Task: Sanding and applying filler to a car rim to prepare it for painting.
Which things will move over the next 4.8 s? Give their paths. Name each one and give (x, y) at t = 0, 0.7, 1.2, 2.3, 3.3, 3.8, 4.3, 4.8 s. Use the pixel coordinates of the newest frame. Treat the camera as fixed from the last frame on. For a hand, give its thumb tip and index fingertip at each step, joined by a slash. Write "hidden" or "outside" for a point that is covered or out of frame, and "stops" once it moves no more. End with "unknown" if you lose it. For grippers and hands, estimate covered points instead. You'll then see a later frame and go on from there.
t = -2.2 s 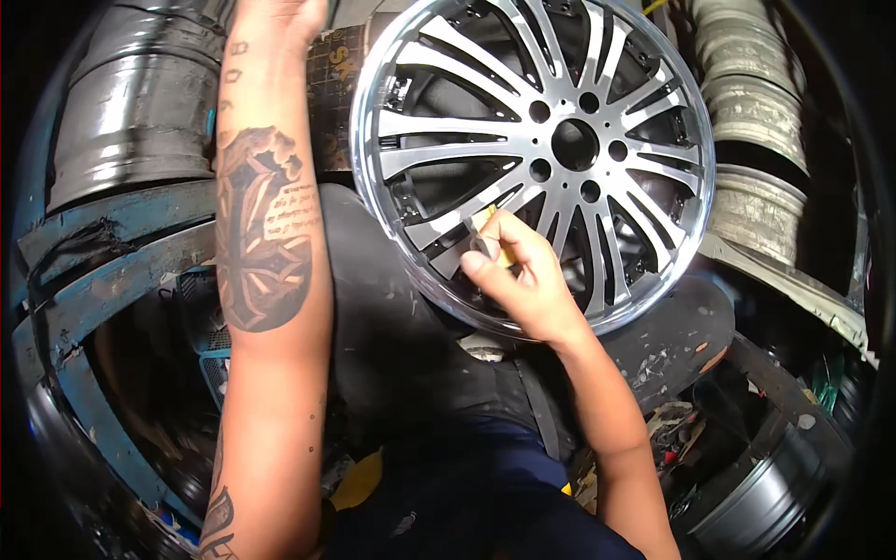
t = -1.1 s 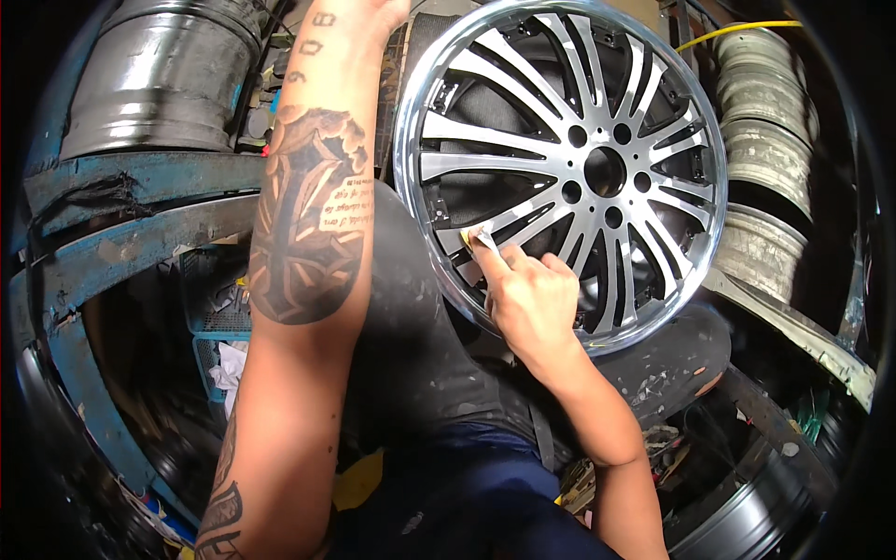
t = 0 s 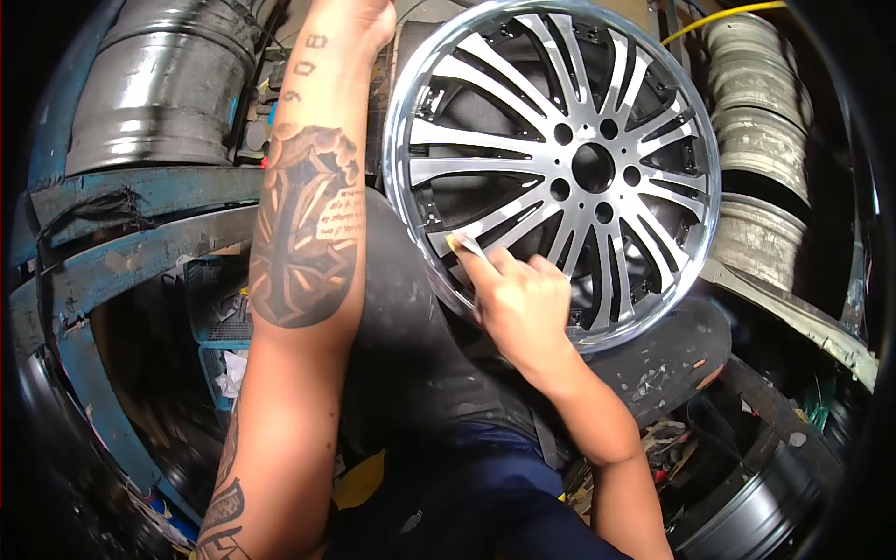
folded yellow-backed sandpaper: (463, 245) (476, 231) (488, 241) (479, 237) (482, 237) (478, 233) (461, 229) (482, 193)
right hand: (491, 275)/(465, 239) (503, 272)/(477, 230) (505, 276)/(479, 237) (502, 263)/(475, 226) (502, 266)/(473, 224) (501, 270)/(475, 230) (493, 260)/(470, 223) (523, 230)/(496, 193)

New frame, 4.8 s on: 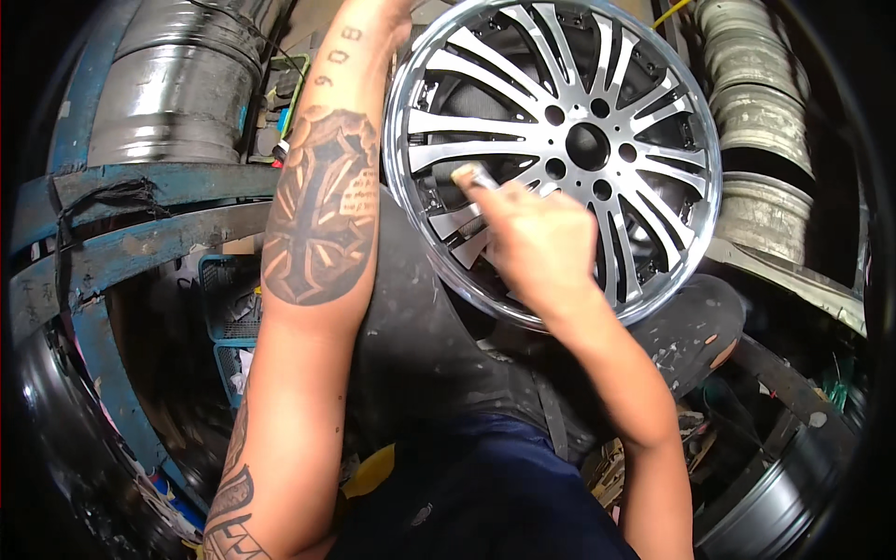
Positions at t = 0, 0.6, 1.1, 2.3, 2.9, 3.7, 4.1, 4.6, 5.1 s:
folded yellow-backed sandpaper: (473, 176) (545, 211) (539, 192) (528, 222) (475, 225) (472, 218) (479, 230) (477, 229) (469, 218)
small grey sanding block: hidden (482, 180) (460, 182) (448, 172) hidden hidden hidden hidden hidden
left hand: outside (468, 168)/(474, 159) (513, 186)/(496, 189) (483, 176)/(484, 148) (427, 146)/(382, 110) (430, 142)/(381, 102) stops
right hand: (516, 210)/(486, 176) (543, 220)/(545, 198) (525, 212)/(524, 193) (507, 246)/(511, 226) (485, 237)/(472, 207) (494, 243)/(468, 203) (497, 252)/(473, 213) (492, 248)/(468, 207) (487, 244)/(466, 208)

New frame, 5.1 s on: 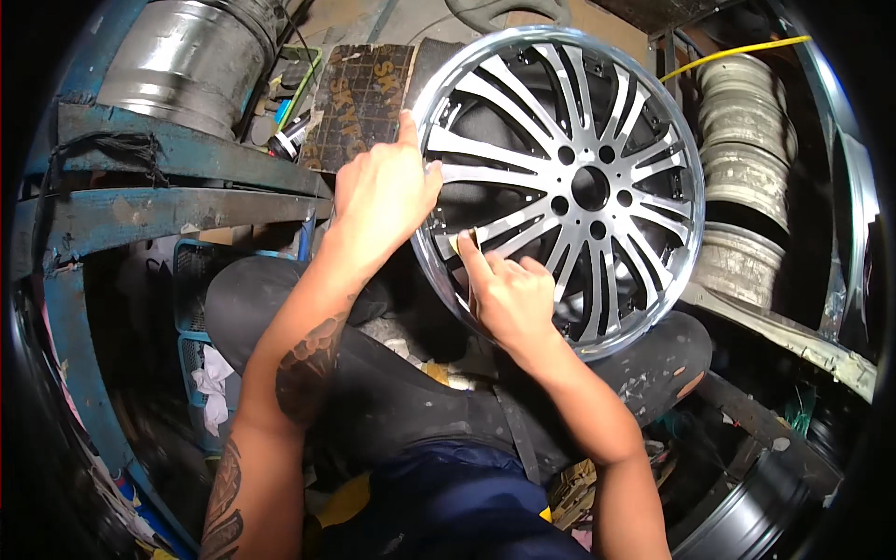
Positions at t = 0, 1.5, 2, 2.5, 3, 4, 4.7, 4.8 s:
folded yellow-backed sandpaper: (465, 244) (461, 244) (482, 221) (506, 253) (484, 246) (471, 246) (476, 253) (476, 246)
left hand: (433, 167)/(396, 117) (432, 176)/(448, 160) (438, 205)/(438, 198) (462, 235)/(442, 203) (458, 205)/(444, 184) (464, 188)/(449, 179) stops
right hand: (479, 270)/(464, 233) (482, 274)/(464, 237) (500, 258)/(489, 216) (502, 270)/(517, 259) (488, 267)/(481, 242) (490, 281)/(473, 252) (493, 277)/(467, 251) (496, 273)/(470, 250)

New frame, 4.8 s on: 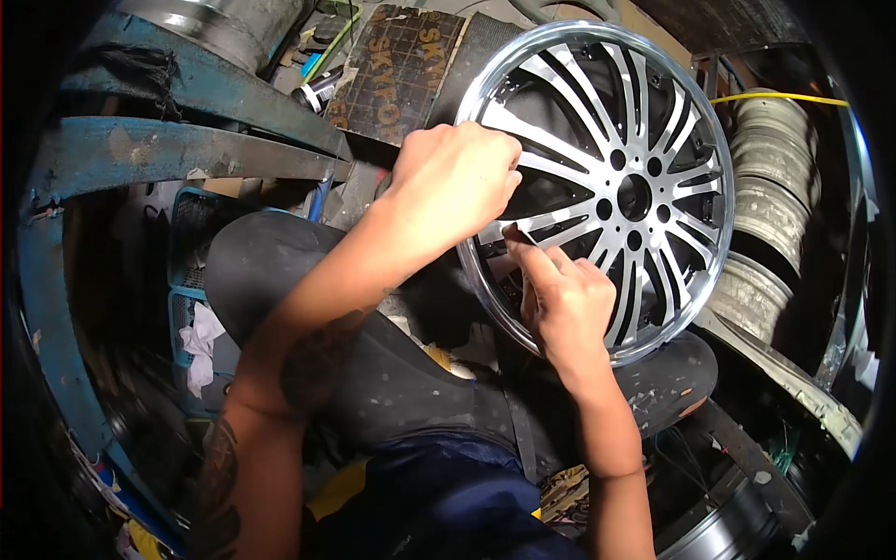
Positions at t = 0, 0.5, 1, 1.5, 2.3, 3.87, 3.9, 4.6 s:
folded yellow-backed sandpaper: (517, 235) (508, 238) (572, 213) (561, 222) (569, 212) (552, 224) (551, 228) (563, 215)
small grey sanding block: hidden hidden hidden (501, 205) (507, 183) (551, 129) (551, 133) (564, 141)
left hand: (511, 172)/(500, 161) (503, 179)/(497, 169) (503, 223)/(492, 202) (508, 227)/(509, 196) (522, 193)/(523, 187) (547, 135)/(564, 114) (548, 136)/(566, 115) (557, 144)/(573, 125)
right hand: (532, 267)/(511, 238) (521, 270)/(508, 235) (565, 241)/(560, 218) (555, 249)/(551, 227) (569, 235)/(566, 208) (566, 261)/(555, 220) (566, 260)/(555, 219) (572, 259)/(558, 209)

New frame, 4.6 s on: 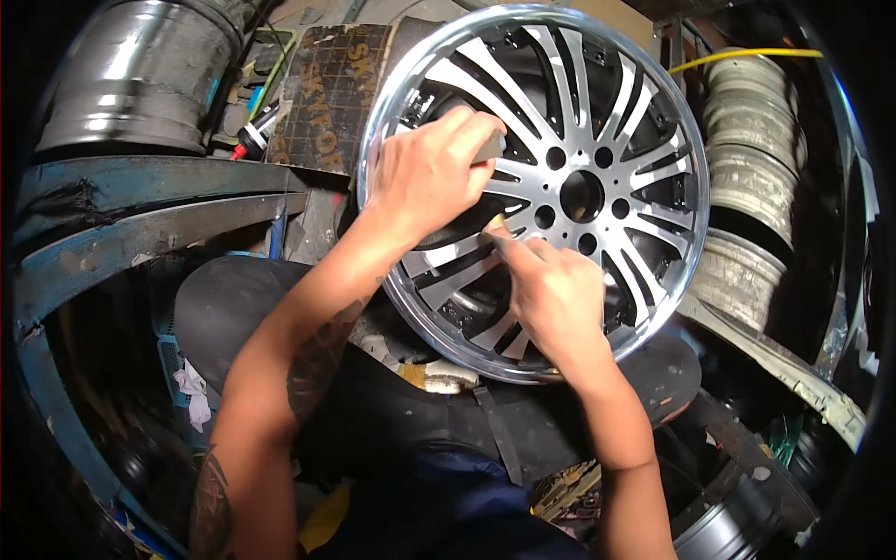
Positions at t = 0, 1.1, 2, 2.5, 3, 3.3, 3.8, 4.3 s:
folded yellow-backed sandpaper: (497, 228) (483, 245) (487, 244) (495, 226) (503, 261) (499, 237) (499, 237) (491, 232)
small grey sanding block: (487, 147) (480, 151) (479, 152) (485, 150) (462, 145) (469, 147) (481, 150) (482, 148)
right hand: (514, 272)/(488, 224) (507, 274)/(482, 237) (514, 270)/(492, 237) (517, 265)/(489, 227) (504, 279)/(524, 258) (490, 264)/(492, 238) (515, 266)/(491, 236) (513, 269)/(488, 232)

